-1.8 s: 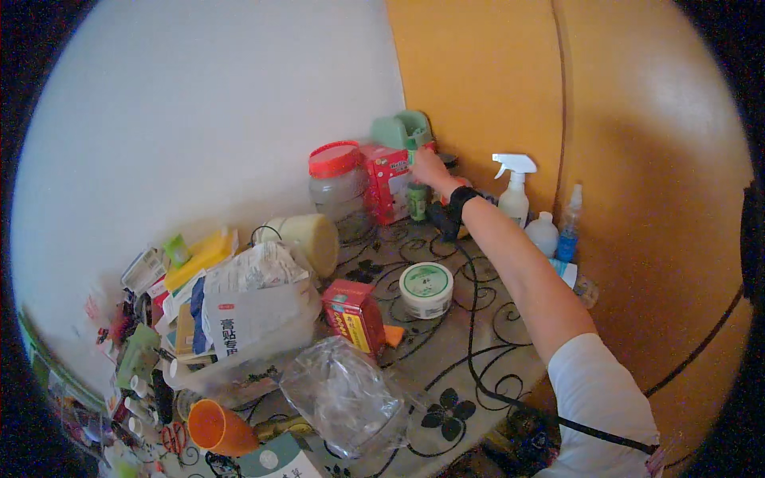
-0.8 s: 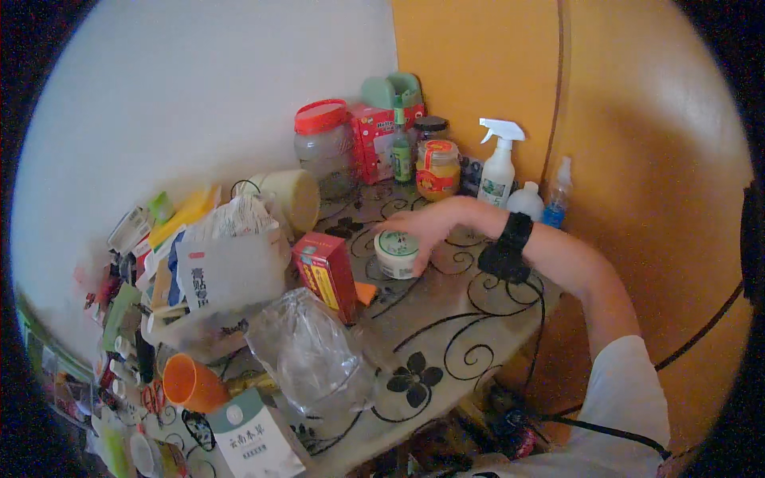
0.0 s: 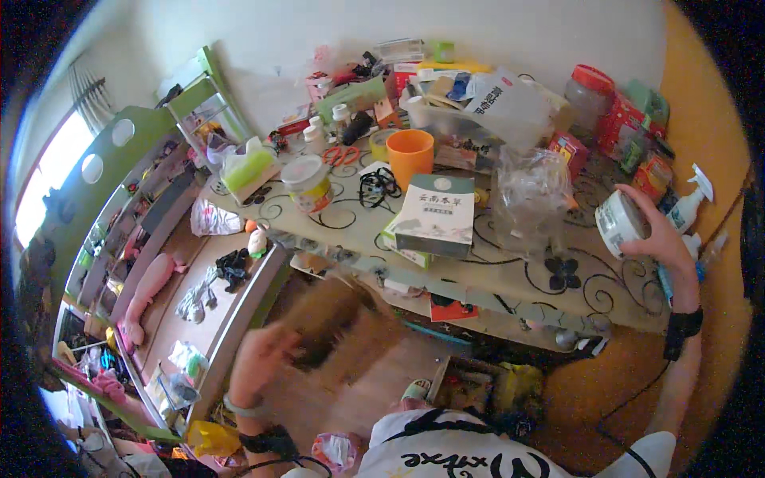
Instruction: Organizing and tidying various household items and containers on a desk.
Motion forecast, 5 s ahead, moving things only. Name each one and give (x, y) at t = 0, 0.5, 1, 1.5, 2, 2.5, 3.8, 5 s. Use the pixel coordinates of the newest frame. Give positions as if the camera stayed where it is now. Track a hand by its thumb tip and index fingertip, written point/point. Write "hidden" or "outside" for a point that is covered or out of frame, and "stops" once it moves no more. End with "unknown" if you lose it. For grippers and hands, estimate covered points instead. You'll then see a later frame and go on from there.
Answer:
white cream jar with green label: (619, 227) (609, 263) (570, 280) (559, 297) (460, 361) (418, 379) (375, 387) (389, 388)
round green and white jar lid: (635, 216) (628, 253) (586, 278) (570, 299) (486, 350) (428, 371) (427, 375) (398, 375)
brown cardboard box: (335, 329) (333, 185) (338, 186) (332, 196) stops
left hand: (294, 337)/(295, 334) (292, 187)/(291, 186) (295, 196)/(278, 169) (297, 242)/(260, 212) (477, 423)/(445, 348) (372, 370)/(414, 364) (319, 370)/(361, 372) (335, 371)/(371, 380)
right hand: (626, 256)/(622, 186) (623, 309)/(625, 217) (598, 333)/(621, 235) (581, 346)/(609, 267) (461, 409)/(488, 343) (393, 415)/(391, 364) (373, 420)/(365, 361) (364, 418)/(334, 382)

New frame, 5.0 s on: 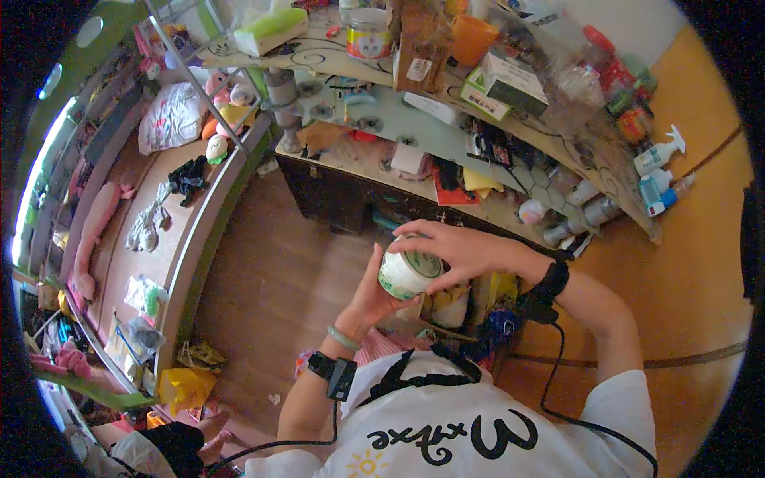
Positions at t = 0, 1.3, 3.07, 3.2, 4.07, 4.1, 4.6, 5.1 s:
white cream jar with green label: (405, 275) (429, 269) (569, 205) (619, 173) (629, 146) stops
round green and white jar lid: (420, 257) (447, 257) (610, 206) (633, 174) (634, 141) stops
small red and yellow box: (592, 87) (592, 87) (592, 87) (592, 87) (592, 87) (592, 87) (621, 86) (622, 95)
left hand: (375, 245)/(413, 253) (417, 229)/(444, 243) (543, 183)/(546, 183) (570, 209)/(563, 184) (453, 241)/(445, 228) (456, 236)/(450, 223) (478, 208)/(478, 198) (427, 211)/(431, 204)
right hand: (431, 290)/(395, 248) (450, 281)/(429, 255) (593, 232)/(604, 172) (619, 196)/(634, 147) (600, 110)/(610, 95) (595, 103)/(605, 88) (615, 82)/(629, 77) (620, 91)/(628, 82)

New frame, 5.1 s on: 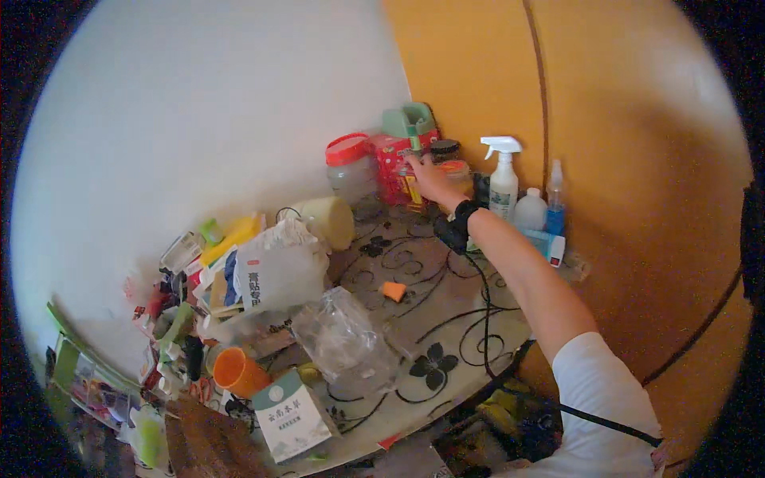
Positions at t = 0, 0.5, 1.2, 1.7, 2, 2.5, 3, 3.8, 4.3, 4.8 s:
pale green stacked lunch container: (323, 223) (323, 223) (314, 215) (363, 218) (398, 206) (497, 310) (519, 373) outside outside outside
left hand: outside/(372, 475) outside/(372, 475) outside/(368, 476) outside/(398, 467) (443, 473)/(443, 447) (520, 386)/(404, 315) (525, 434)/(445, 392) outside outside outside
right hand: (410, 177)/(405, 156) (412, 177)/(411, 164) (325, 241)/(318, 197) (373, 227)/(395, 185) (426, 231)/(442, 183) (514, 367)/(542, 264) (537, 405)/(532, 306) outside/(491, 455) outside outside

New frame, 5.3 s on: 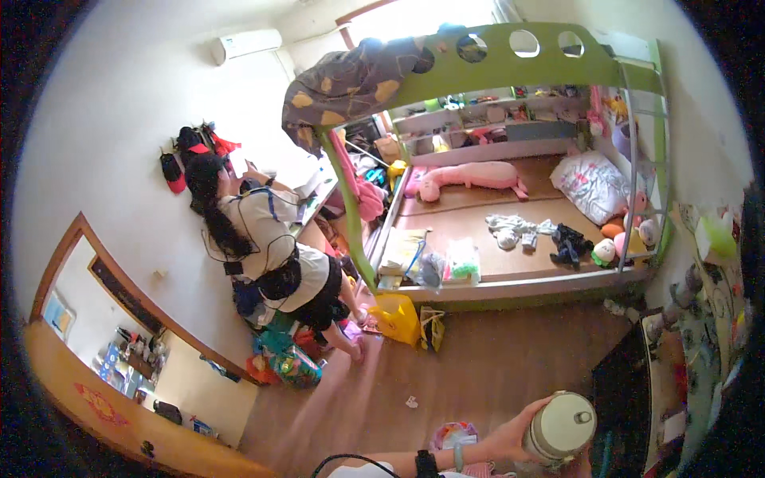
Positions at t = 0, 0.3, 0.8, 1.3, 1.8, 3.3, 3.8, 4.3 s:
pale green stacked lunch container: (559, 429) (563, 425) (573, 439) (580, 446) (565, 444) (545, 465) (548, 451) (502, 455)
left hand: (543, 458)/(551, 397) (547, 457)/(550, 398) (559, 432)/(561, 404) (556, 458)/(559, 420) (537, 465)/(540, 428) (521, 469)/(521, 458) (523, 459)/(518, 449) (483, 460)/(480, 455)
right hand: (571, 435)/(571, 421) (571, 426)/(570, 411) (604, 440)/(602, 423) (596, 462)/(624, 418) (586, 464)/(609, 430) outside/(570, 468) (568, 458)/(575, 450) outside/(524, 475)

